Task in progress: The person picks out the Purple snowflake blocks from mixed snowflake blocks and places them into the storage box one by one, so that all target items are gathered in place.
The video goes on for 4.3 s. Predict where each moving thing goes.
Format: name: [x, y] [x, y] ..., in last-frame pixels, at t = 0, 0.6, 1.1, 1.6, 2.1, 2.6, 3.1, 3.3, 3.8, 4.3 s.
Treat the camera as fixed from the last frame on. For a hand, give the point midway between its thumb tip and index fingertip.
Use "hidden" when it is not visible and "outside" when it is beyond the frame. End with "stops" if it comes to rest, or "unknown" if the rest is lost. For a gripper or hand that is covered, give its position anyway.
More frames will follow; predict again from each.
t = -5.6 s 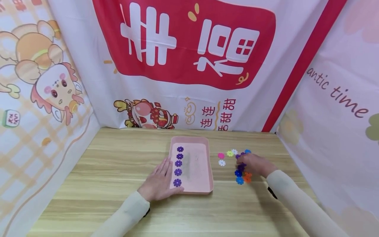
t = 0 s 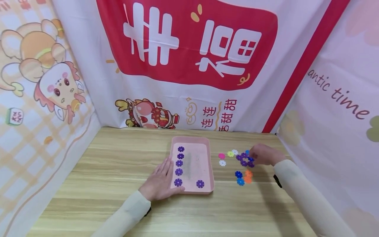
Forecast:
purple snowflake block: [251, 164] [251, 164] [250, 163] [249, 163] [250, 163] [252, 164] [242, 160] [233, 158] [212, 160] [202, 168]
right hand: [249, 162] [250, 166] [247, 164] [247, 163] [248, 164] [251, 162] [239, 156] [230, 155] [209, 156] [199, 164]

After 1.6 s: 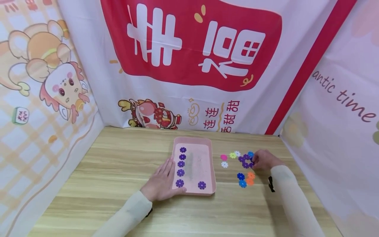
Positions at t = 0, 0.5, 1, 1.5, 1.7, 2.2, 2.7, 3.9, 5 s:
purple snowflake block: [252, 165] [253, 165] [254, 166] [244, 161] [235, 159] [214, 161] [204, 169] [201, 173] [201, 175]
right hand: [250, 165] [251, 166] [253, 164] [241, 157] [233, 156] [211, 158] [201, 165] [196, 170] [216, 158]

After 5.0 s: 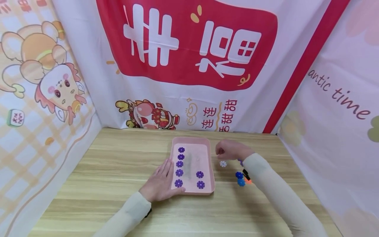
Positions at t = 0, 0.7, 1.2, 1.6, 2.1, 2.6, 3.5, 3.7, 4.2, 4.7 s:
purple snowflake block: [244, 164] [244, 164] [243, 162] [242, 163] [242, 163] [241, 163] [219, 153] [211, 153] [201, 160] [200, 164]
right hand: [214, 157] [241, 162] [238, 165] [239, 165] [239, 165] [239, 161] [218, 152] [210, 151] [199, 157] [197, 160]

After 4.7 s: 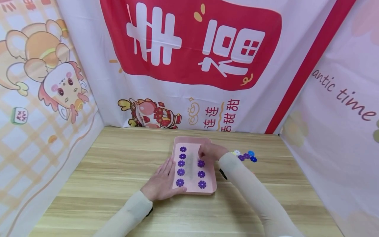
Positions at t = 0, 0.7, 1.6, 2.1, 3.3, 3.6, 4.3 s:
purple snowflake block: [241, 158] [241, 158] [241, 158] [241, 158] [243, 163] [242, 163] [224, 154]
right hand: [199, 160] [198, 161] [226, 154] [239, 157] [239, 163] [240, 161] [223, 152]

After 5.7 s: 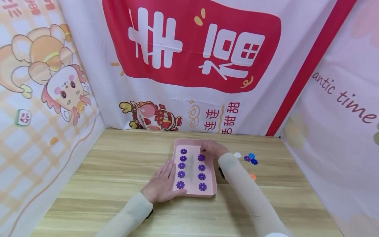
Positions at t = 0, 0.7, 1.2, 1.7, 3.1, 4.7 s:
purple snowflake block: [247, 158] [247, 158] [247, 158] [247, 158] [244, 162] [201, 151]

